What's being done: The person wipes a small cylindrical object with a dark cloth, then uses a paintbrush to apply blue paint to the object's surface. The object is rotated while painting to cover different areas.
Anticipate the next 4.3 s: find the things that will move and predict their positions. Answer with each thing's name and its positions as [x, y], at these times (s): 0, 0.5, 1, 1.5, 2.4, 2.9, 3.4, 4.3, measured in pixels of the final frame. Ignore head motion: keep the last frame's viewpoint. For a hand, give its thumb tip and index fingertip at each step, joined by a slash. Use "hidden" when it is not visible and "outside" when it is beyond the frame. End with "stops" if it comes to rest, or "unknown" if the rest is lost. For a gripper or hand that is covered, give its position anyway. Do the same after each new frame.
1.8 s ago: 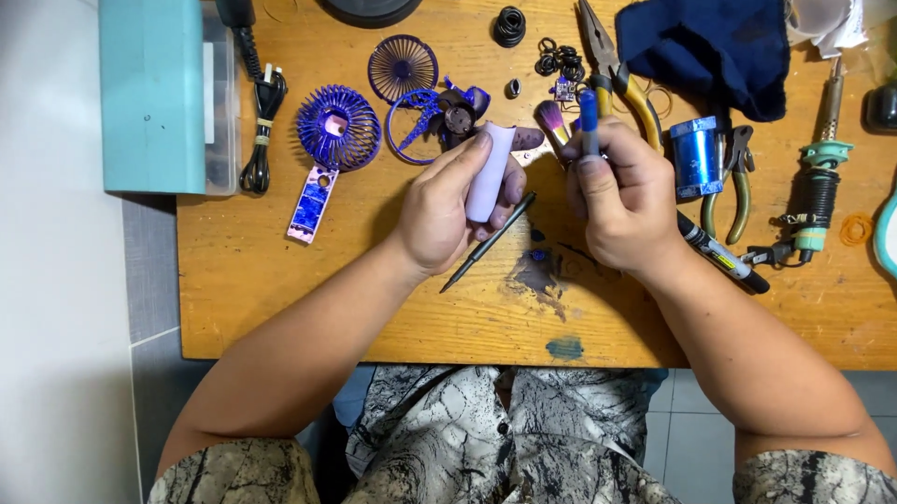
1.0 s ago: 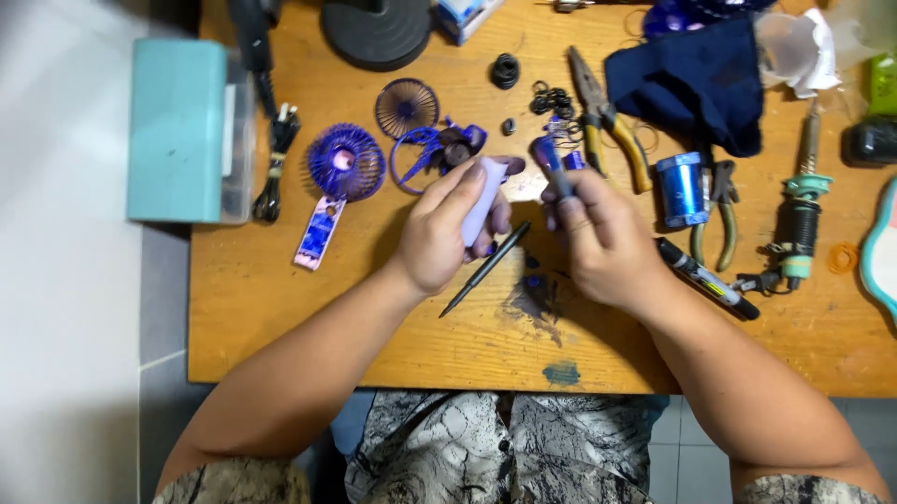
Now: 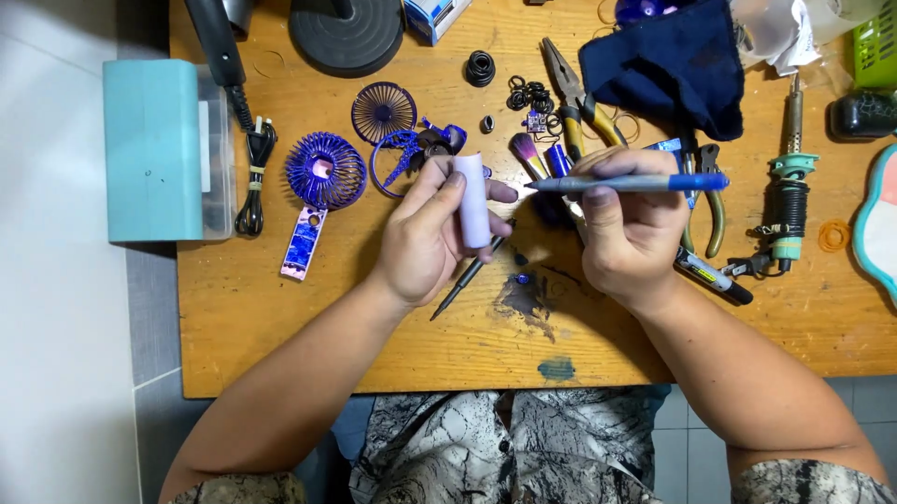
lavender plastic fan handle shell: [472, 200] [495, 214] [502, 223] stops
blue and silver marker pen: [626, 183] [628, 222] [632, 231] [629, 237] stops
left hand: [459, 178]/[473, 171] [482, 190]/[502, 181] [485, 198]/[511, 185] stops
right hand: [602, 182]/[600, 173] [599, 216]/[595, 194] [588, 217]/[586, 193] [577, 223]/[574, 201] [581, 225]/[577, 207] stops

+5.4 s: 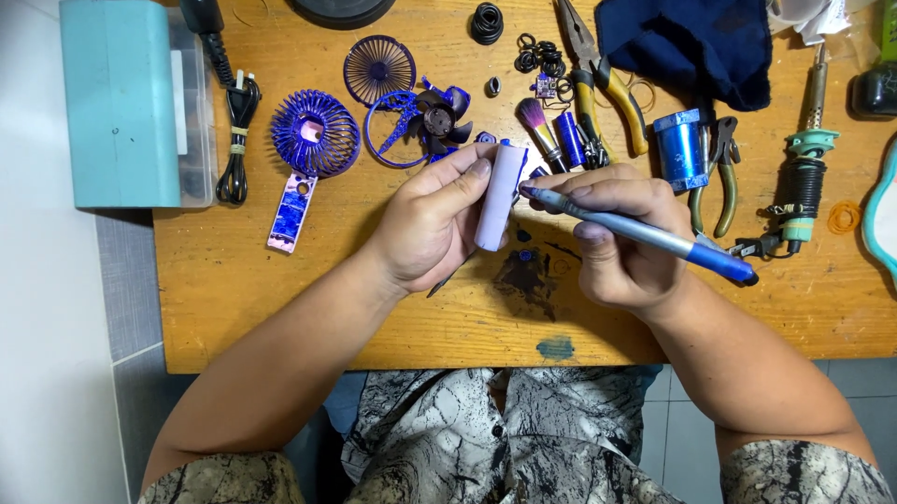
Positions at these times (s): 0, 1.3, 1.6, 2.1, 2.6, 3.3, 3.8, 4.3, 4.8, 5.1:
left hand: [485, 164]/[512, 152] [498, 179]/[526, 164] [500, 177]/[530, 162] [497, 175]/[528, 162] [495, 173]/[524, 158] [495, 174]/[525, 159] [495, 171]/[527, 156] stops
right hand: [588, 224]/[578, 196] [600, 220]/[587, 192] [589, 226]/[575, 203] [588, 234]/[572, 213] [584, 241]/[568, 216] [594, 233]/[577, 207] [584, 237]/[570, 212] [584, 243]/[572, 218] stops

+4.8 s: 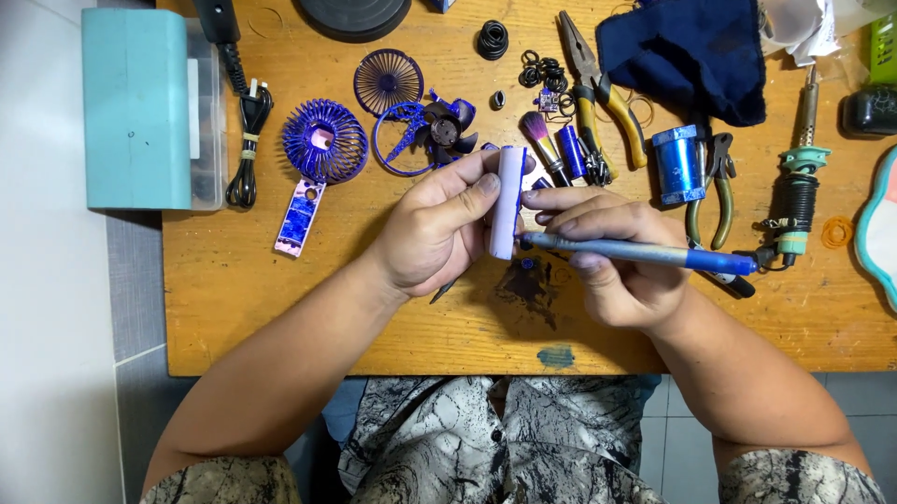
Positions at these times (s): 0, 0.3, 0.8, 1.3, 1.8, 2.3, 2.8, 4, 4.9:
lavender plastic fan handle shell: [507, 203] [508, 204] [508, 202] [508, 203] [508, 201] [505, 199] [505, 198] [528, 232] [529, 234]
blue and silver marker pen: [638, 251] [640, 252] [634, 258] [643, 252] [641, 254] [639, 261] [631, 261] [692, 233] [684, 244]
left hand: [495, 177]/[525, 160] [496, 178]/[526, 162] [499, 174]/[530, 159] [496, 176]/[527, 162] [492, 174]/[524, 158] [494, 174]/[525, 154] [494, 170]/[525, 152] [523, 224]/[547, 195] [523, 223]/[548, 196]
right hand: [582, 255]/[566, 233] [588, 252]/[573, 231] [579, 260]/[567, 238] [592, 253]/[572, 228] [590, 257]/[572, 229] [588, 265]/[566, 242] [576, 269]/[557, 245] [621, 221]/[628, 206] [609, 226]/[619, 214]

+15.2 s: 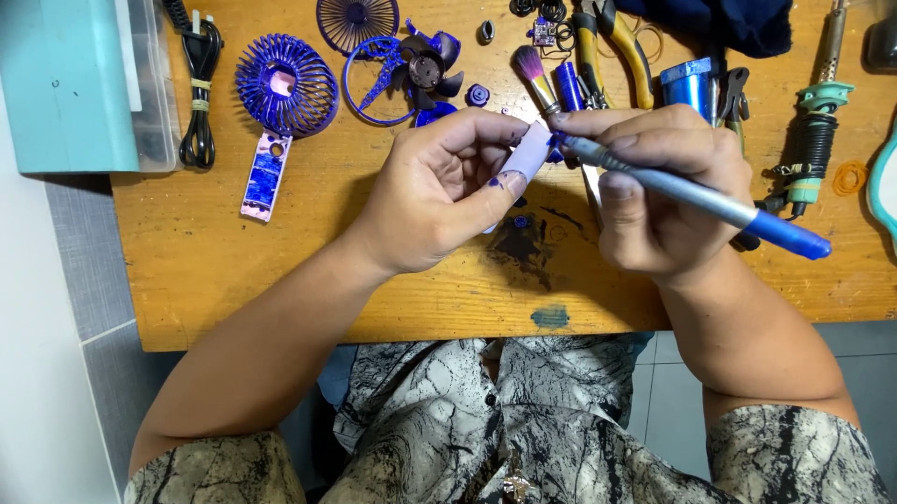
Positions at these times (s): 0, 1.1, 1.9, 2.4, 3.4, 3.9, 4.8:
blue and silver marker pen: [691, 193] [694, 195] [678, 203] [682, 201] [681, 204] [668, 212] [667, 207]
right hand: [617, 172]/[619, 147] [620, 169]/[625, 147] [605, 181]/[610, 158] [611, 179]/[621, 155] [609, 181]/[614, 158] [599, 185]/[604, 168] [596, 183]/[601, 164]

